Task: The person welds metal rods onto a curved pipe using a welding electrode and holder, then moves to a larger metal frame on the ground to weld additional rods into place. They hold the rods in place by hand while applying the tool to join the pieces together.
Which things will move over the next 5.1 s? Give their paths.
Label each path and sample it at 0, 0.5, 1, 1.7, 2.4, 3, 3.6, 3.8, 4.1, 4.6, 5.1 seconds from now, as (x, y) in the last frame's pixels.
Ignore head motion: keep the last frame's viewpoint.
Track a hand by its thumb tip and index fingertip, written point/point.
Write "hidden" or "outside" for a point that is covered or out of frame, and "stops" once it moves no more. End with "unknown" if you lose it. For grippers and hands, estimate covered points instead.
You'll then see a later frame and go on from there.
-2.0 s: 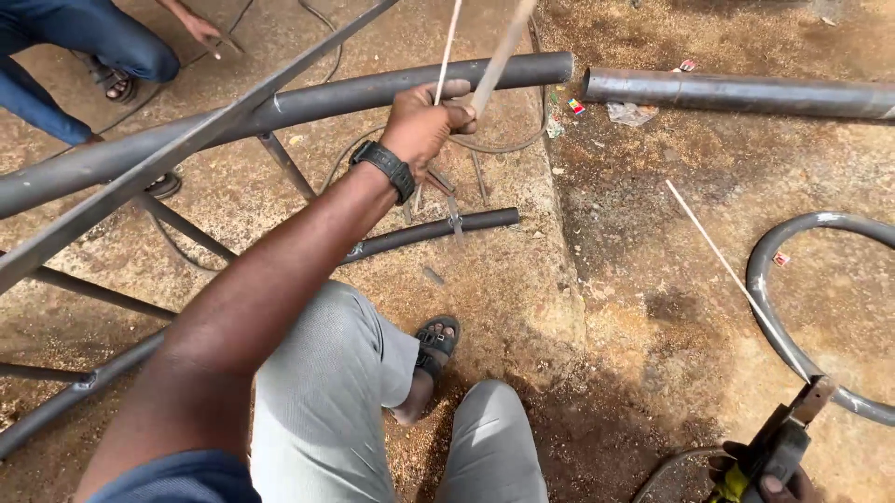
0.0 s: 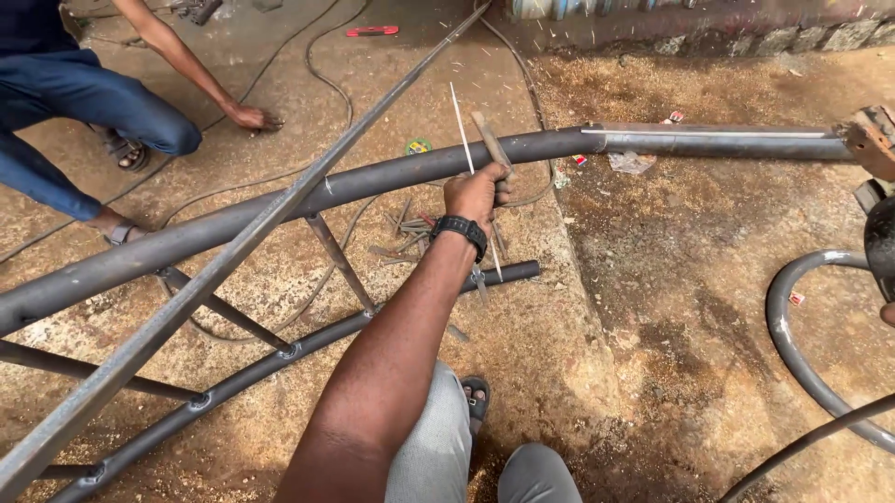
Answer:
welding electrode holder with yellow-taped grip: hidden hidden (822, 272) (803, 285) (785, 275) (795, 264) (789, 271) (781, 267) (789, 265) (795, 254) (804, 257)

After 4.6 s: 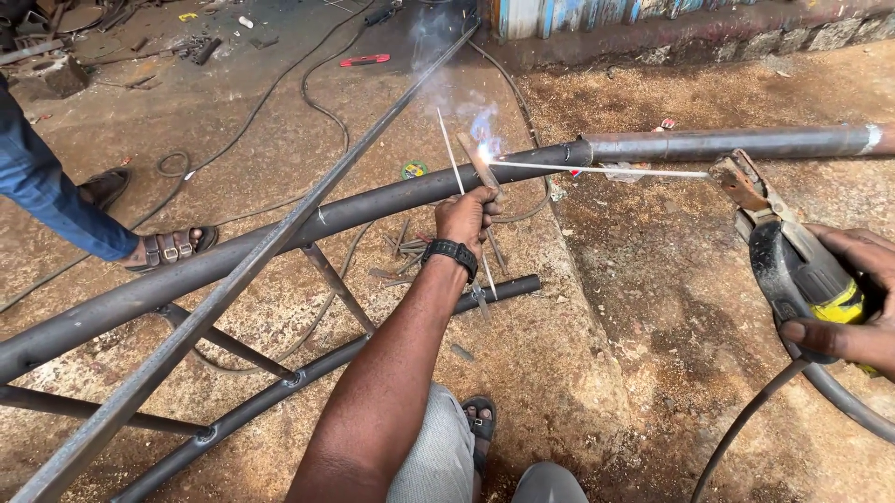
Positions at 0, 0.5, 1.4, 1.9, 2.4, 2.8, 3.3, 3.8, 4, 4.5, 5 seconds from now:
welding electrode holder with yellow-taped grip: (797, 260) (807, 262) (799, 262) (799, 260) (797, 256) (818, 312) (548, 377) (521, 360) (518, 354) (515, 352) (511, 358)
thin white welding electrode: (466, 203) (466, 201) (466, 201) (467, 202) (468, 203) (421, 179) (344, 118) (339, 108) (339, 106) (335, 107) (349, 106)
left hand: (491, 191)/(494, 194) (493, 190)/(493, 193) (492, 191)/(493, 193) (492, 192)/(493, 193) (494, 193)/(495, 196) (446, 178)/(448, 182) (352, 165)/(358, 168) (340, 153)/(344, 154) (339, 151)/(343, 151) (329, 155)/(331, 152) (339, 159)/(340, 159)
right hand: (788, 333)/(805, 235) (800, 316)/(813, 238) (804, 307)/(791, 262) (803, 304)/(790, 254) (801, 306)/(789, 252) (851, 330)/(781, 291) (564, 424)/(575, 331) (527, 408)/(541, 318) stops

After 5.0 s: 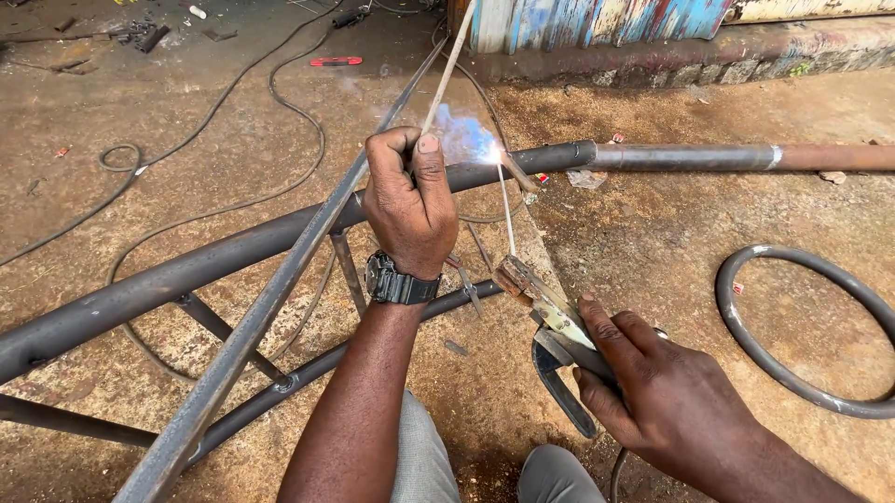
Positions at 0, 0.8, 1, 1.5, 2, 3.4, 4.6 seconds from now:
welding electrode holder with yellow-taped grip: (566, 335) (569, 336) (569, 336) (562, 346) (560, 351) (545, 372) (548, 372)
thin white welding electrode: (441, 92) (446, 94) (448, 95) (444, 94) (443, 95) (443, 93) (457, 101)
left hand: (427, 142)/(421, 144) (435, 138)/(429, 139) (435, 138)/(429, 139) (431, 140)/(425, 142) (432, 138)/(426, 139) (429, 139)/(423, 138) (446, 137)/(442, 139)
right hand: (586, 380)/(587, 302) (590, 386)/(586, 299) (589, 384)/(585, 296) (586, 399)/(581, 304) (583, 407)/(578, 314) (567, 424)/(546, 346) (568, 425)/(548, 345)

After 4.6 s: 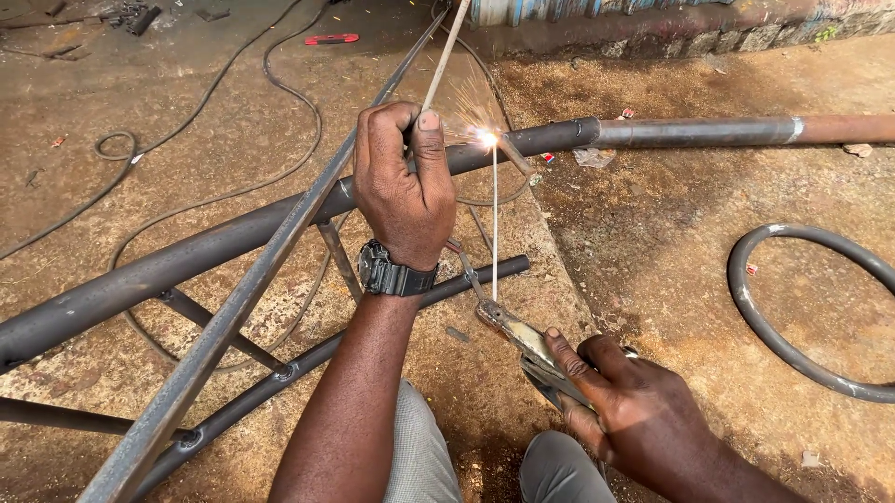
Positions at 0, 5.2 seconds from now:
thin white welding electrode: (438, 75) (622, 288)
left hand: (427, 116)/(423, 118) (585, 302)/(575, 301)

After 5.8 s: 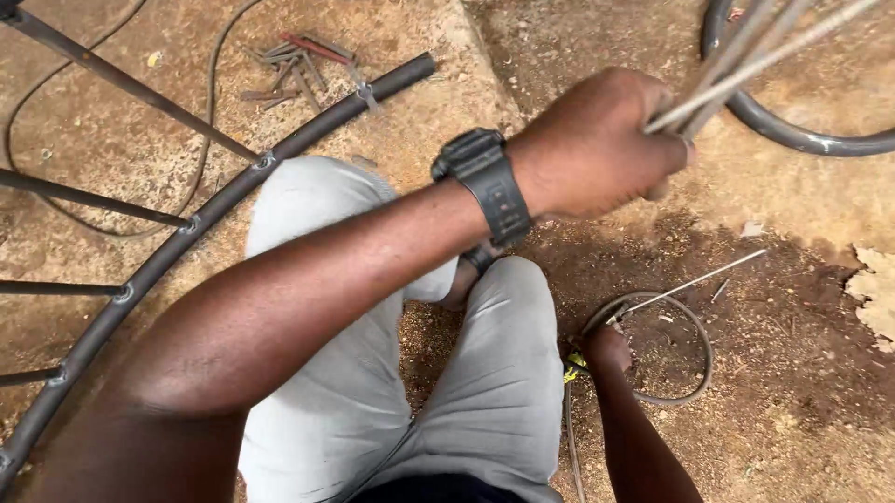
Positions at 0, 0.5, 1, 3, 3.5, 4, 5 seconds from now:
welding electrode holder with yellow-taped grip: (587, 355) (618, 297) (682, 176) hidden hidden hidden hidden

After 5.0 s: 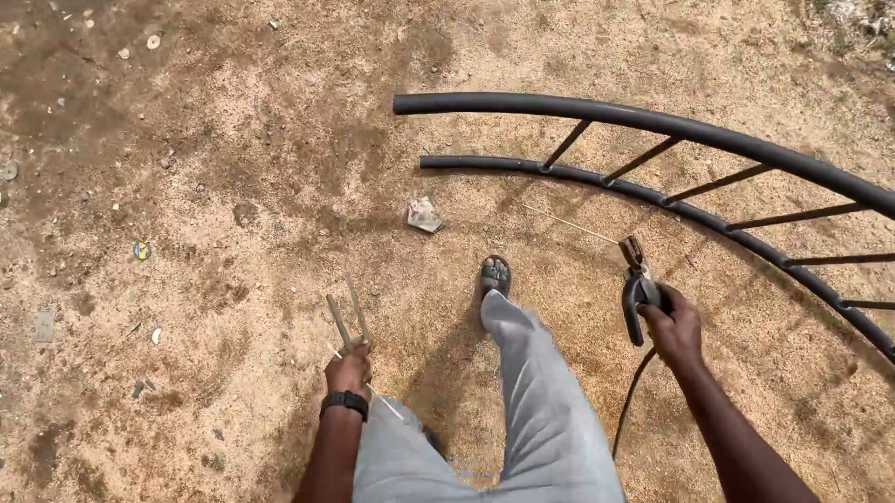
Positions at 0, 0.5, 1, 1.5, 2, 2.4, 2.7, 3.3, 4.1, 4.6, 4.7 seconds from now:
welding electrode holder with yellow-taped grip: (642, 291) (574, 239) (560, 243) (537, 221) (539, 219) stops
thin white welding electrode: (366, 384) (432, 195) (445, 175) (455, 175) stops
pair of short metal rods: (350, 321) (442, 188) (456, 168) (464, 170) (470, 170) (467, 170) stops
left hand: (367, 350)/(366, 343) (455, 204)/(447, 202) (462, 189)/(454, 191) (471, 188)/(464, 187) stops
right hand: (643, 315)/(657, 293) (578, 241)/(581, 234) (562, 242)/(560, 242) (520, 234)/(546, 222) (524, 233)/(552, 220) (520, 230)/(546, 215) (520, 229)/(546, 215) (522, 228)/(548, 215) stops

